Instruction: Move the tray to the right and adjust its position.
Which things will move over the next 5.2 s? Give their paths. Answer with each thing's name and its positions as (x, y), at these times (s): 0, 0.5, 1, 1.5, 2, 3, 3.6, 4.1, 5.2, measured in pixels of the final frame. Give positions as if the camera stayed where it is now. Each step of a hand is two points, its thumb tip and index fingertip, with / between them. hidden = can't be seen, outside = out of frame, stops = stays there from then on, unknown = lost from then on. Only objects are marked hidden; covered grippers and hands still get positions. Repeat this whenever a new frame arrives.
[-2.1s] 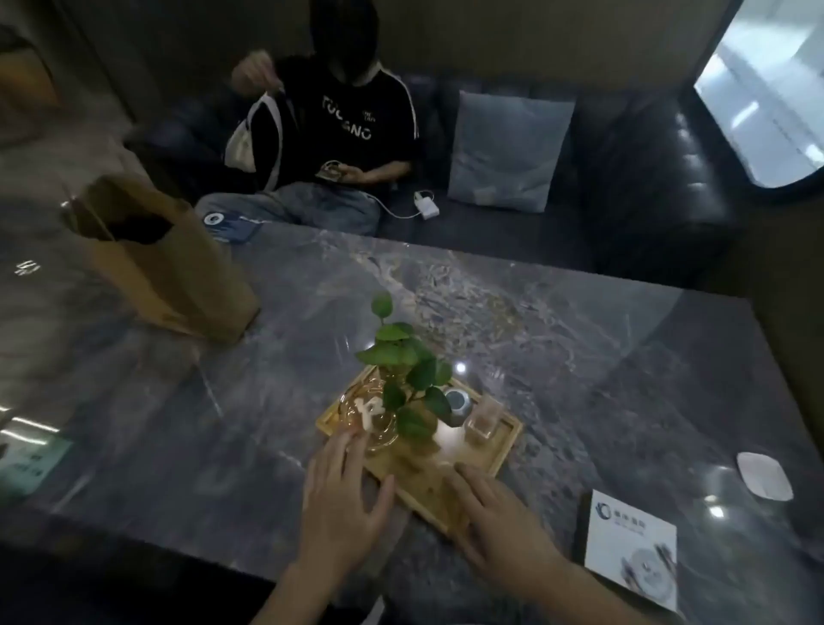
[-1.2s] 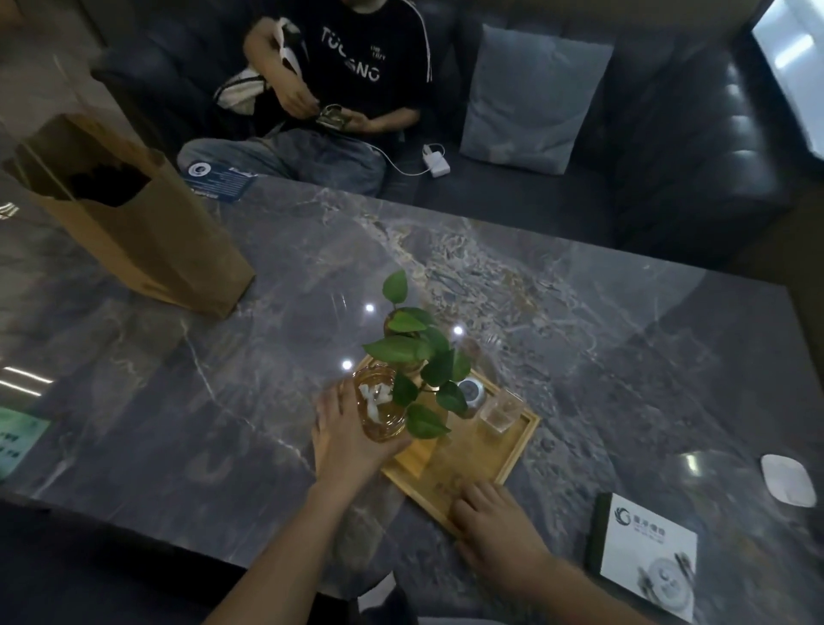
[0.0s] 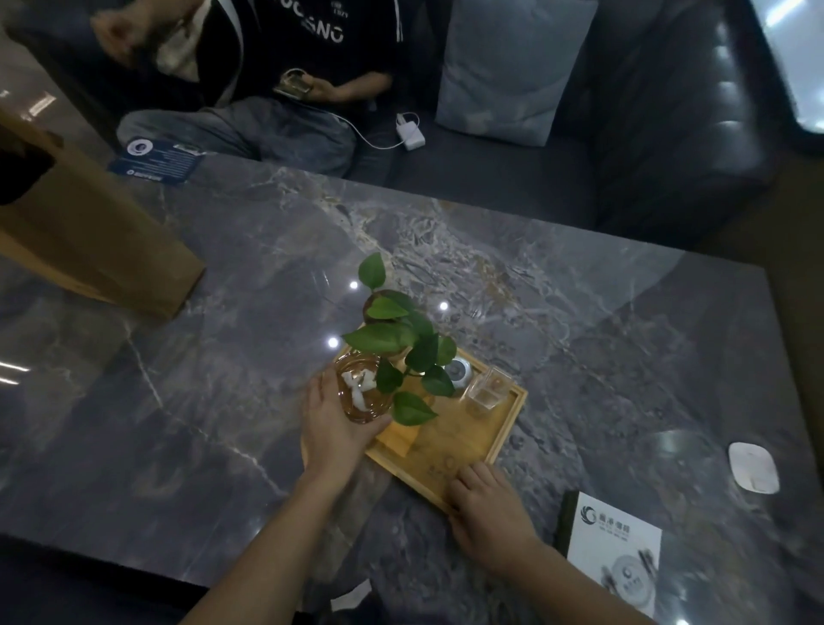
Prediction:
wooden tray with plant and glassware: (420, 405) (457, 384) (499, 367) (545, 361) (583, 356) (636, 346) (662, 332) (657, 334) (669, 348)
left hand: (394, 417)/(339, 368) (437, 400)/(378, 355) (483, 387)/(418, 342) (527, 383)/(465, 335) (558, 382)/(502, 326) (606, 371)/(562, 307) (633, 357)/(588, 294) (609, 361)/(575, 321) (653, 398)/(625, 355)
right hand: (454, 527)/(459, 517) (501, 493)/(499, 483) (551, 465)/(546, 452) (600, 451)/(595, 448) (643, 446)/(636, 447) (689, 440)/(688, 436) (712, 425)/(715, 420) (715, 392)/(714, 387) (708, 434)/(718, 408)

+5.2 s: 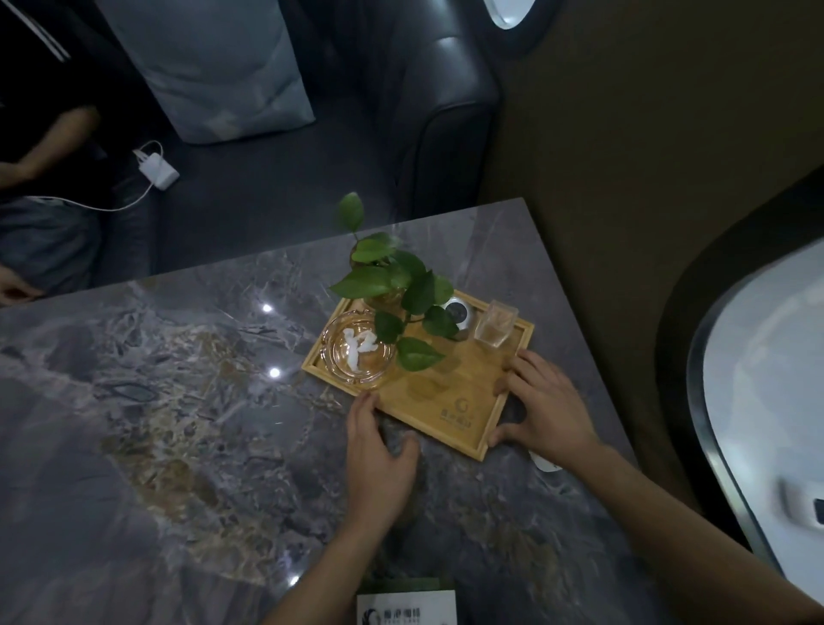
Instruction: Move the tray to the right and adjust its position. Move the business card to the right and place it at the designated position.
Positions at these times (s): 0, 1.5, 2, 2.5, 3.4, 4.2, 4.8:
wooden tray with plant and glassware: (420, 362) (456, 345) (456, 342) (466, 341) (511, 338) stops
left hand: (414, 434)/(379, 391) (421, 370)/(395, 328) (396, 380)/(390, 370) (404, 374)/(396, 366) (452, 357)/(446, 353) (441, 399)/(437, 388) (365, 556)/(369, 545)
right hand: (484, 443)/(499, 395) (450, 443)/(490, 419) (450, 439)/(468, 424) (458, 436)/(479, 423) (493, 430)/(512, 420) (503, 453)/(510, 422) (476, 563)/(472, 540)

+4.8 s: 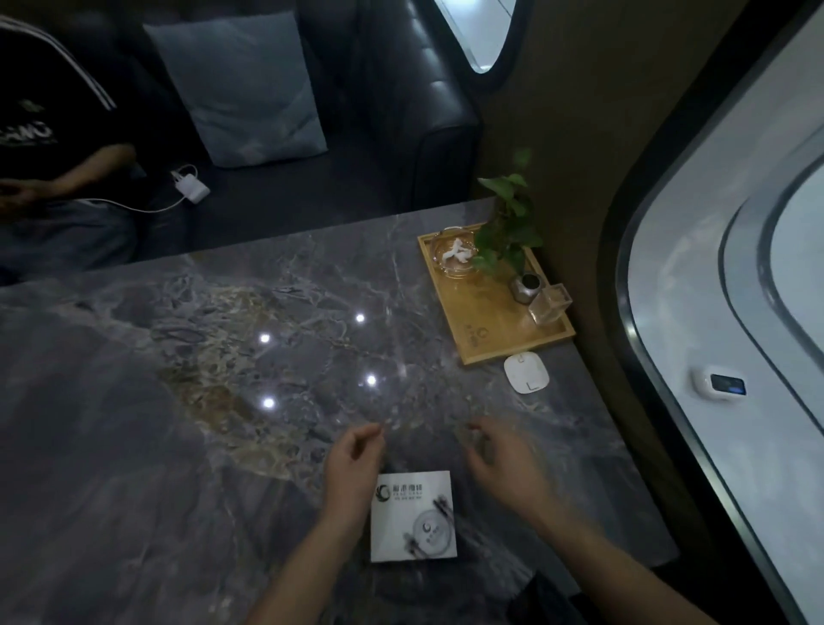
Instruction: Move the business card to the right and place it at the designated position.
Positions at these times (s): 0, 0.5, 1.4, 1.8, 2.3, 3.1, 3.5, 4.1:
white business card box with logo: (413, 515) (416, 504) (420, 501) (418, 488) (466, 464) (549, 438) (560, 422) (567, 417)
left hand: (379, 436)/(383, 426) (374, 529)/(375, 515) (373, 529)/(379, 515) (380, 511)/(383, 489) (444, 481)/(435, 440) (545, 448)/(532, 427) (561, 426)/(556, 414) (565, 426)/(555, 414)
right hand: (467, 442)/(463, 428) (450, 508)/(453, 505) (453, 507)/(446, 510) (452, 498)/(457, 511) (498, 494)/(507, 469) (587, 463)/(578, 464) (600, 458)/(591, 450) (612, 454)/(601, 439)

